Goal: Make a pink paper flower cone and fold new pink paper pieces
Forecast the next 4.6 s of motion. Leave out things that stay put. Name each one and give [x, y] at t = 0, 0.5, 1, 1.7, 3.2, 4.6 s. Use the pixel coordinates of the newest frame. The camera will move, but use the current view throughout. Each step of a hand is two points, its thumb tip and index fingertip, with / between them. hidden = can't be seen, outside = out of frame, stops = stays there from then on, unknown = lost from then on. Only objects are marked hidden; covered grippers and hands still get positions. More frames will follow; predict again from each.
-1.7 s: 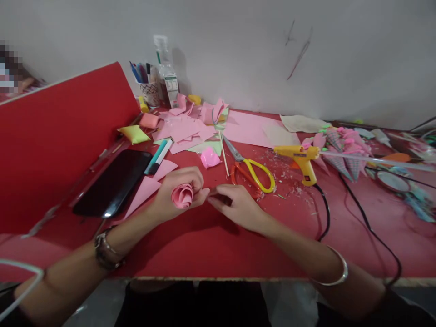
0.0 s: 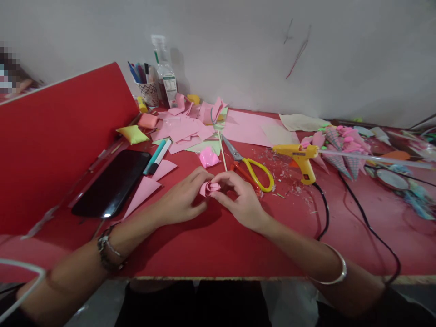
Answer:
pink rolled paper cone: [210, 188] [211, 190] [211, 192] [211, 192] [220, 182] [227, 177]
left hand: [207, 198]/[215, 191] [206, 200]/[215, 191] [204, 198]/[213, 195] [215, 198]/[218, 194] [217, 200]/[215, 204] [217, 198]/[207, 212]
right hand: [210, 194]/[213, 188] [212, 192]/[214, 188] [210, 193]/[213, 189] [208, 202]/[205, 190] [215, 188]/[212, 183] [219, 179]/[217, 185]

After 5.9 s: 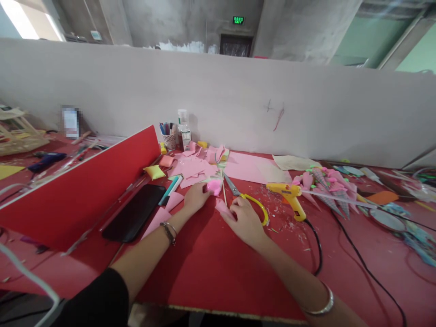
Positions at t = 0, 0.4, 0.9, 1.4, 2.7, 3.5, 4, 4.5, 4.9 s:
plastic packet of pink clay: [214, 186] [206, 188] [208, 204] [212, 205] [217, 207] [218, 209] [222, 207] [219, 219] [207, 219]
left hand: [210, 191]/[208, 192] [203, 191]/[206, 189] [210, 205]/[205, 206] [216, 212]/[215, 205] [215, 210]/[215, 200] [216, 217]/[221, 198] [221, 217]/[216, 223] [221, 213]/[211, 229] [212, 224]/[194, 243]
right hand: [222, 212]/[231, 222] [224, 212]/[230, 223] [227, 204]/[228, 199] [225, 209]/[221, 202] [225, 206]/[224, 222] [222, 215]/[227, 225] [222, 218]/[221, 227] [219, 217]/[221, 232] [213, 229]/[222, 235]

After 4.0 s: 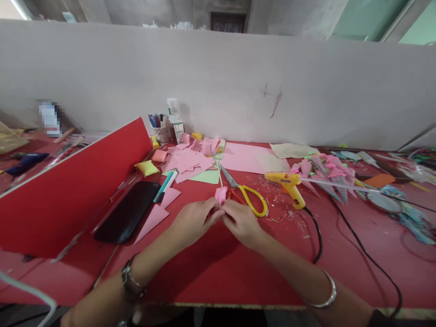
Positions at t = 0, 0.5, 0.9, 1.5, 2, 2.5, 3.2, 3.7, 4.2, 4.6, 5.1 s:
plastic packet of pink clay: [219, 203] [216, 214] [205, 212] [209, 207] [212, 230] [210, 241] [213, 275] [193, 250] [182, 203] [192, 200] [193, 208]
small lump of pink clay: hidden hidden hidden hidden hidden hidden hidden [253, 244] [247, 211] [249, 208] [228, 216]
left hand: [219, 212]/[215, 218] [218, 209]/[208, 226] [208, 222]/[190, 244] [208, 221]/[196, 243] [213, 235]/[214, 222] [213, 253]/[221, 226] [210, 283]/[223, 254] [192, 262]/[196, 249] [182, 208]/[180, 206] [192, 205]/[187, 208] [187, 216]/[188, 214]
right hand: [220, 212]/[219, 222] [216, 214]/[219, 228] [210, 227]/[220, 232] [223, 226]/[211, 218] [228, 237]/[216, 229] [216, 250]/[208, 236] [229, 286]/[226, 296] [254, 241]/[256, 257] [248, 209]/[239, 198] [244, 208]/[238, 206] [210, 213]/[211, 222]

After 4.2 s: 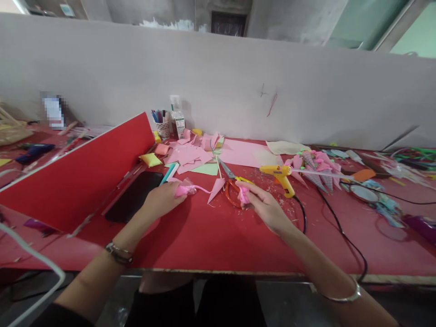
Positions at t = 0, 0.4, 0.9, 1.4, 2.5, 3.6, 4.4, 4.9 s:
plastic packet of pink clay: [185, 190] [195, 186] [196, 191] [194, 196] [196, 202] [198, 210] [198, 214] [204, 214]
small lump of pink clay: [243, 194] [245, 191] [226, 198] [230, 192] [225, 196] [221, 201] [222, 206] [218, 205]
left hand: [185, 194]/[183, 193] [195, 190]/[190, 192] [191, 198]/[192, 196] [191, 205]/[190, 203] [197, 208]/[199, 205] [195, 215]/[196, 213] [198, 221]/[198, 217] [201, 221]/[207, 212]
right hand: [244, 192]/[236, 183] [241, 191]/[236, 190] [211, 194]/[212, 202] [225, 186]/[218, 184] [207, 200]/[207, 198] [206, 205]/[205, 203] [206, 214]/[207, 213] [208, 213]/[209, 210]

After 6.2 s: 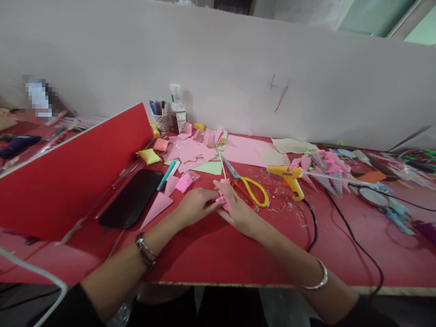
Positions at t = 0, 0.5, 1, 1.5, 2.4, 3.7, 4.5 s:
small lump of pink clay: [222, 201] [220, 207] [237, 183] [236, 189] [233, 191] [223, 199] [234, 191]
small ball of pink clay: hidden hidden [189, 170] hidden hidden [196, 178] hidden
left hand: [222, 201]/[218, 207] [221, 204]/[214, 209] [192, 167]/[188, 177] [202, 176]/[206, 178] [204, 181]/[207, 182] [201, 177]/[204, 171] [200, 172]/[200, 180]
right hand: [216, 208]/[209, 183] [214, 212]/[212, 203] [237, 181]/[231, 182] [230, 186]/[226, 184] [226, 194]/[219, 188] [220, 204]/[218, 200] [232, 192]/[226, 196]

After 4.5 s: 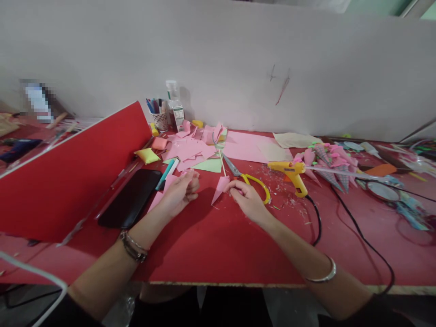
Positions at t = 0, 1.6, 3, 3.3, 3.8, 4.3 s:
small lump of pink clay: [234, 189] [235, 173] hidden [246, 177] [249, 178] [241, 185]
left hand: [198, 170]/[198, 178] [238, 196]/[247, 180] [213, 201]/[219, 204] [226, 210]/[235, 189] [271, 272]/[287, 225] unknown
right hand: [231, 190]/[225, 194] [206, 210]/[198, 177] [198, 215]/[194, 183] [286, 153]/[244, 149] [307, 151]/[238, 132] [234, 184]/[212, 180]

